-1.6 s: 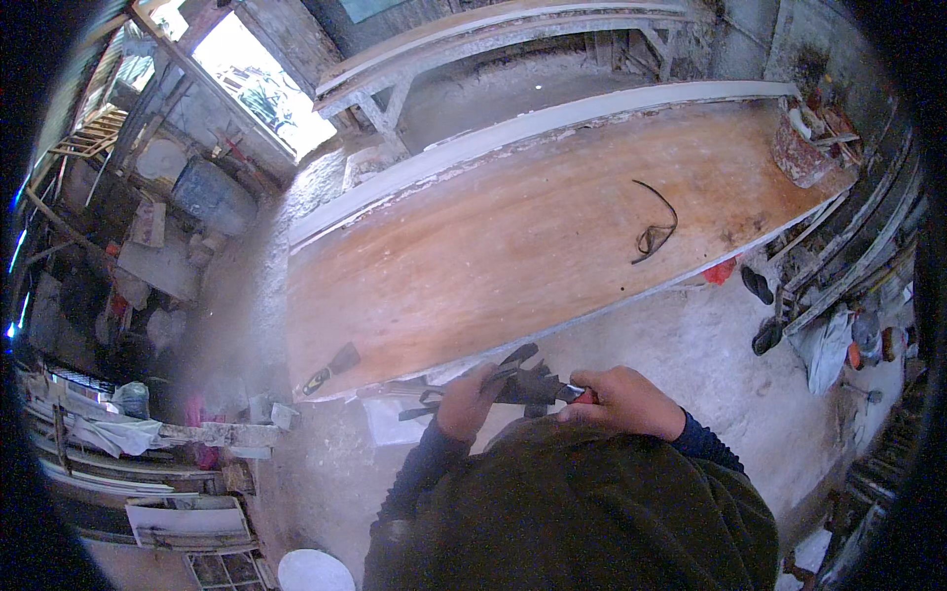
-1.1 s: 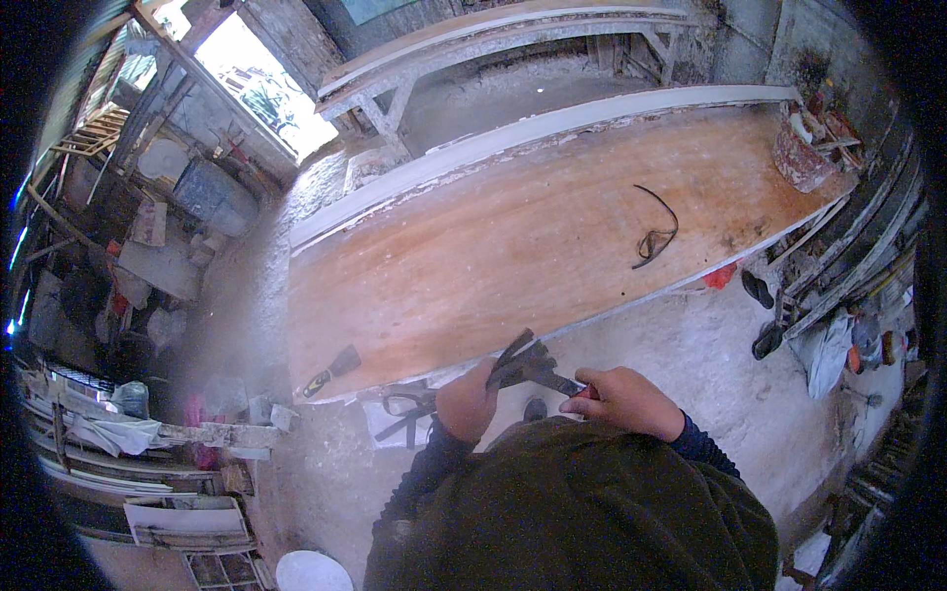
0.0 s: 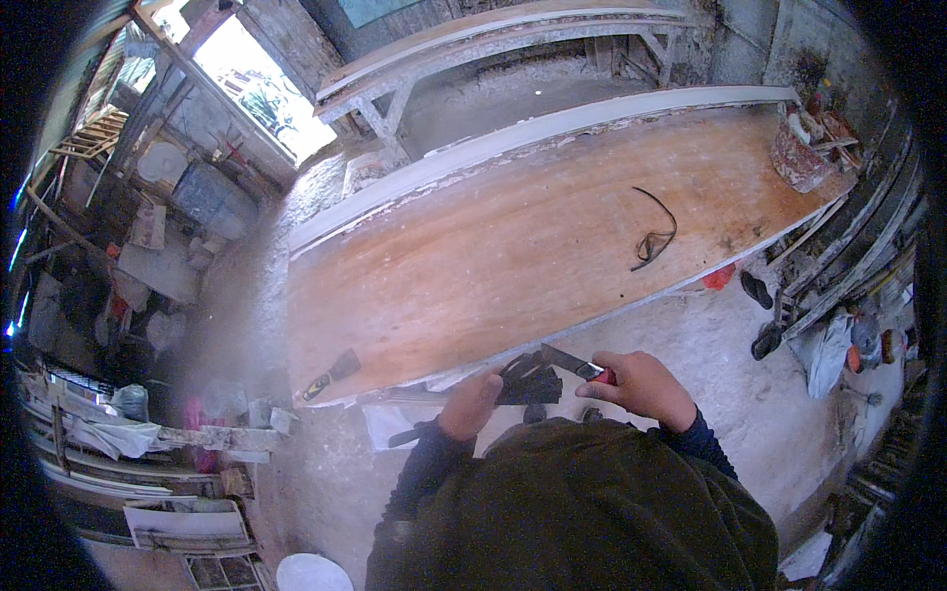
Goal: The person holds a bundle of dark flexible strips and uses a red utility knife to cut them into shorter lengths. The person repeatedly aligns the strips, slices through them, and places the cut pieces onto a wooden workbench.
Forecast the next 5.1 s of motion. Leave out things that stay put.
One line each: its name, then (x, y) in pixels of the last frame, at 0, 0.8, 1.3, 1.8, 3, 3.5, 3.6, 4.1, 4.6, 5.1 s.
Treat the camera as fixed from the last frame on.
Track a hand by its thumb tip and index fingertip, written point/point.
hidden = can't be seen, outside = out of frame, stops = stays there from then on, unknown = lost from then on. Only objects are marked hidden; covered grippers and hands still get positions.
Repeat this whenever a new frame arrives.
bundle of dark flexible strips: (482, 399) (489, 408) (496, 411) (504, 421) (445, 400) (465, 352) (488, 339) (563, 221) (484, 312) (450, 285)
red utility knife: (598, 374) (591, 382) (588, 389) (584, 393) (534, 264) (531, 272) stops
left hand: (505, 376)/(514, 377) (499, 384)/(521, 394) (515, 390)/(525, 388) (532, 405)/(528, 409) (486, 417)/(475, 397) (510, 376)/(510, 366) (531, 372)/(531, 363) (546, 283)/(551, 265) (492, 294)/(510, 302) (460, 266)/(464, 279)
right hand: (582, 392)/(607, 381) (584, 399)/(605, 377) (583, 403)/(595, 384) (589, 404)/(587, 392) (532, 274)/(536, 261) (514, 320)/(505, 346) (513, 325)/(505, 348) (553, 237)/(556, 250) (520, 329)/(514, 325) (528, 281)/(525, 268)

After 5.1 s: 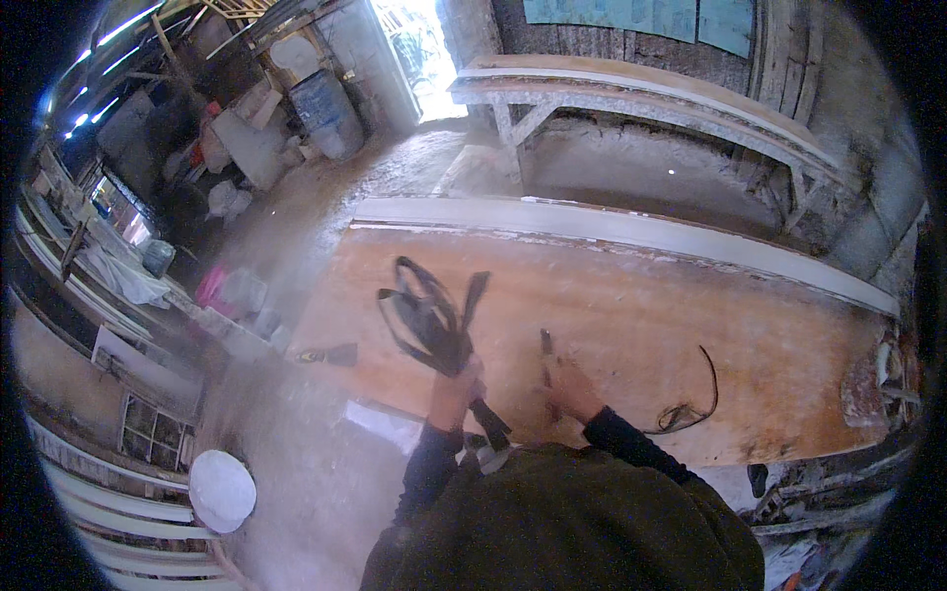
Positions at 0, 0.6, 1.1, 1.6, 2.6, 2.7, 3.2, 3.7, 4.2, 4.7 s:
bundle of dark flexible strips: (457, 369) (540, 360) (554, 345) (548, 354) (542, 365) (545, 365) (545, 373) (528, 366) (531, 367) (538, 391)
red utility knife: (550, 372) (625, 378) (654, 351) (660, 351) (655, 358) (654, 358) (656, 359) (669, 356) (648, 361) (649, 361)
left hand: (476, 357)/(474, 369) (560, 358)/(553, 373) (574, 353)/(571, 359) (566, 361)/(556, 372) (558, 374)/(552, 381) (560, 376)/(555, 382) (561, 385)/(561, 386) (546, 370)/(541, 367) (529, 373)/(526, 353) (548, 388)/(556, 378)
right hand: (544, 386)/(550, 371) (623, 374)/(619, 363) (649, 369)/(652, 346) (655, 365)/(660, 343) (651, 373)/(655, 353) (651, 374)/(653, 355) (650, 376)/(654, 353) (660, 369)/(667, 350) (645, 376)/(645, 359) (638, 373)/(641, 364)

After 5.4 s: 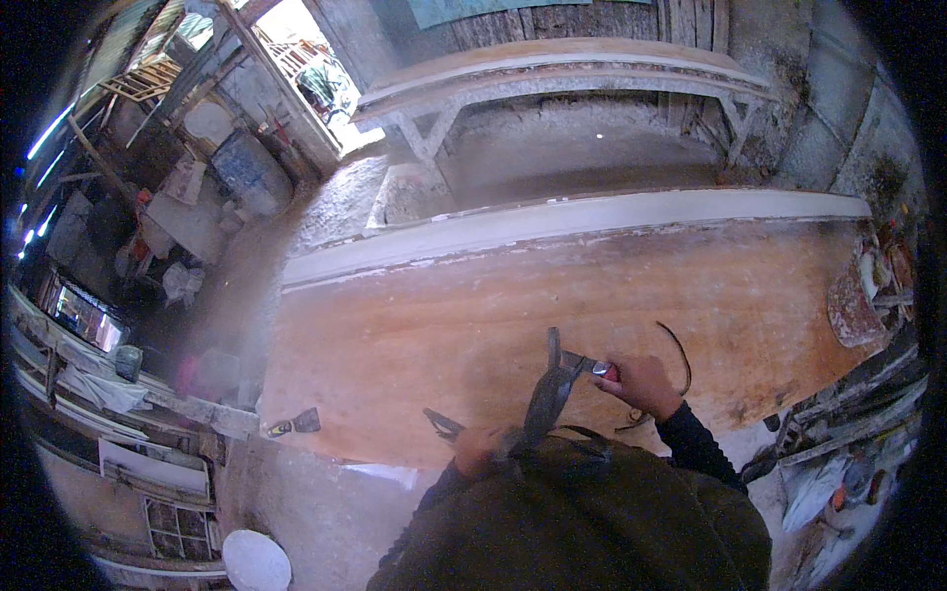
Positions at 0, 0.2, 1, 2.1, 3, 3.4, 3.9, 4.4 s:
bundle of dark flexible strips: (515, 439) (517, 438) (452, 410) (452, 411) (491, 438) (496, 440) (459, 422) (482, 430)
red utility knife: (605, 371) (611, 369) (572, 397) (609, 357) (589, 372) (610, 379) (607, 361) (579, 379)
left hand: (511, 447)/(519, 429) (508, 445)/(510, 426) (474, 406)/(469, 394) (470, 415)/(458, 419) (501, 444)/(492, 430) (513, 446)/(497, 435) (477, 432)/(463, 433) (481, 446)/(481, 426)
right hand: (596, 383)/(613, 374) (632, 357)/(643, 348) (558, 413)/(574, 392) (598, 370)/(616, 357) (582, 385)/(602, 375) (602, 391)/(622, 379) (597, 377)/(614, 363) (577, 396)/(589, 376)

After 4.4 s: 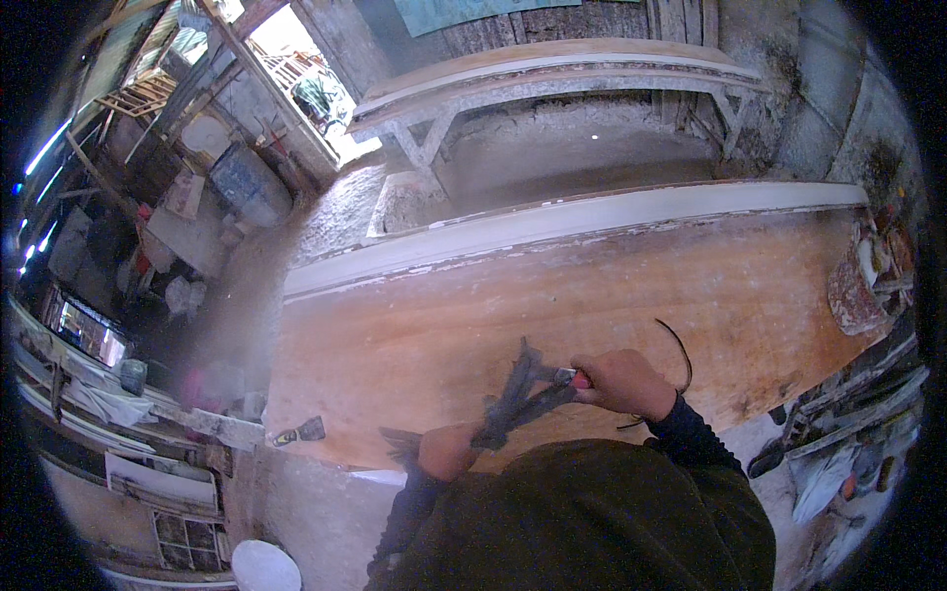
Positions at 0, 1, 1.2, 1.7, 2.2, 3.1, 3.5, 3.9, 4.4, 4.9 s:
bundle of dark flexible strips: (482, 433) (498, 450) (498, 451) (448, 428) (454, 424) (491, 425) (504, 439) (509, 442) (512, 449) (413, 427)
red utility knife: (576, 378) (606, 373) (604, 372) (648, 326) (624, 353) (596, 389) (598, 385) (603, 358) (622, 364) (751, 310)
left hand: (482, 449)/(482, 428) (516, 443)/(514, 428) (514, 440)/(512, 425) (462, 420)/(455, 403) (471, 429)/(474, 419) (501, 431)/(490, 416) (519, 442)/(516, 424) (528, 451)/(528, 438) (524, 460)/(518, 448) (422, 443)/(412, 443)
right hand: (574, 395)/(585, 375) (597, 393)/(619, 375) (610, 385)/(621, 370) (642, 340)/(655, 331) (616, 366)/(636, 354) (584, 405)/(603, 383) (577, 406)/(598, 377) (580, 387)/(606, 367) (611, 392)/(631, 375) (744, 314)/(752, 316)

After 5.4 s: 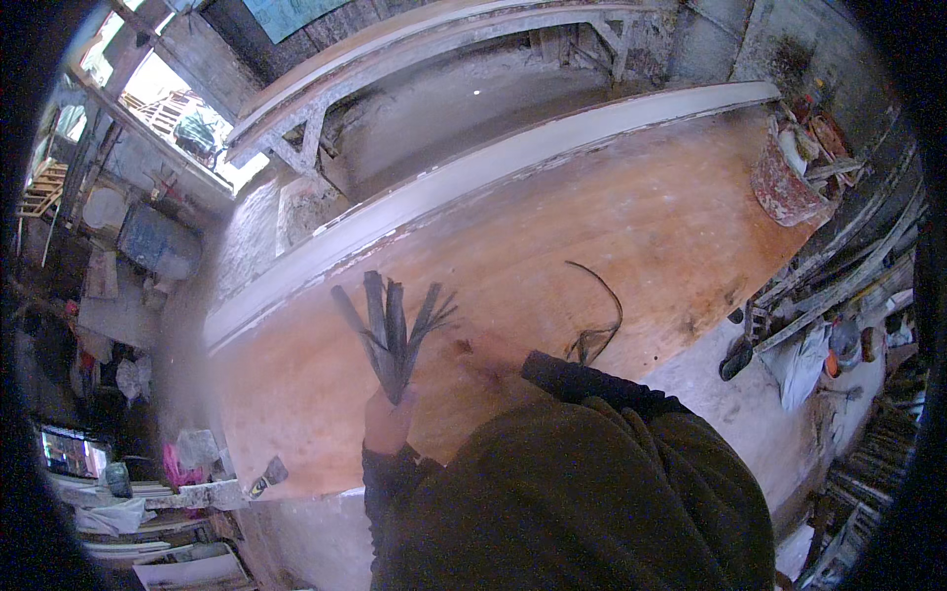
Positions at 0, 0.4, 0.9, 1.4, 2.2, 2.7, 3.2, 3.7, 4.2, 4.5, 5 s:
bundle of dark flexible strips: (394, 384) (380, 392) (468, 318) (428, 357) (430, 341) (413, 350) stops
red utility knife: (472, 352) (425, 347) (425, 347) (425, 347) (425, 347) (425, 347) (325, 381) (309, 416) (319, 423) (336, 409) (340, 419)
short looped dark strip: (587, 344) (587, 344) (596, 331) (610, 302) (630, 255) (565, 298) (531, 311) stops
left hand: (412, 387)/(403, 381) (401, 394)/(396, 384) (478, 296)/(482, 294) (452, 341)/(453, 338) (459, 330)/(452, 334) (418, 351)/(399, 341) (394, 358)/(388, 353) (414, 354)/(428, 336) (429, 367)/(437, 336) (444, 365)/(446, 341) (436, 367)/(444, 343)
right hand: (455, 359)/(449, 334) (577, 321)/(576, 310) (614, 323)/(619, 314) (629, 293)/(635, 288) (649, 250)/(656, 246) (584, 287)/(590, 281) (550, 314)/(554, 292) (452, 378)/(447, 350) (450, 374)/(443, 356) (444, 375)/(448, 357) (452, 381)/(445, 364)

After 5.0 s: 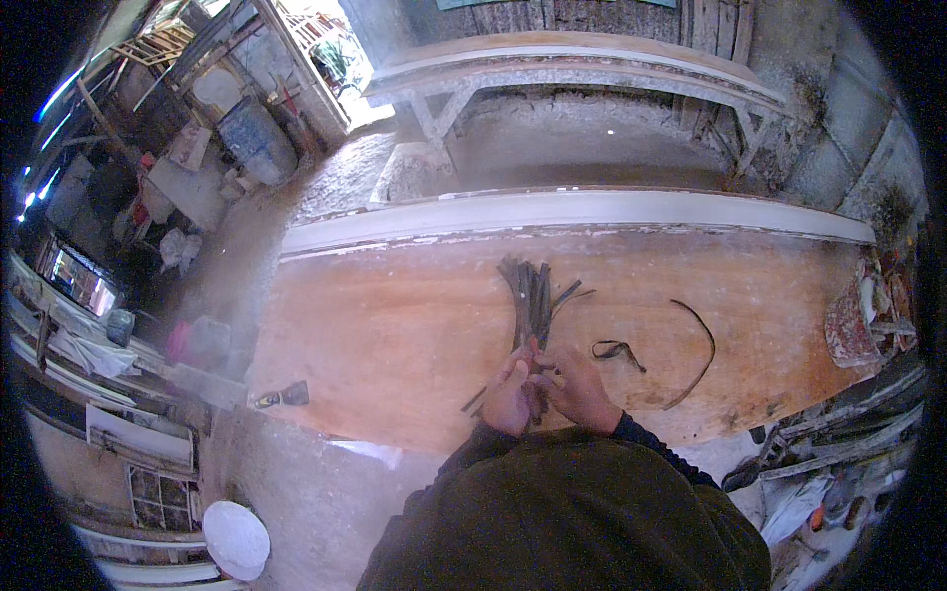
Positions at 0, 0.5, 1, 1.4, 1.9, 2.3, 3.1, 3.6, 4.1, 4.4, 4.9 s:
red utility knife: (531, 361) (530, 371) (524, 362) (517, 359) (514, 358) (507, 356) (508, 358) (497, 348) (373, 347) (381, 344) (377, 364)
short looped dark strip: (617, 352) (617, 352) (617, 352) (617, 352) (617, 352) (617, 352) (617, 352) (617, 352) (616, 351) (619, 353) (555, 367)
left hand: (520, 363)/(534, 346) (521, 358)/(538, 345) (507, 359)/(521, 346) (503, 358)/(516, 348) (498, 356)/(511, 343) (487, 354)/(504, 341) (491, 359)/(502, 343) (483, 338)/(492, 328) (371, 337)/(365, 336) (374, 342)/(369, 337) (550, 382)/(543, 356)
right hand: (536, 380)/(537, 362) (535, 384)/(535, 365) (530, 399)/(532, 387) (527, 403)/(530, 390) (526, 408)/(531, 396) (525, 406)/(527, 391) (528, 402)/(528, 381) (538, 383)/(546, 361) (638, 358)/(644, 348) (639, 364)/(645, 358) (571, 378)/(567, 364)

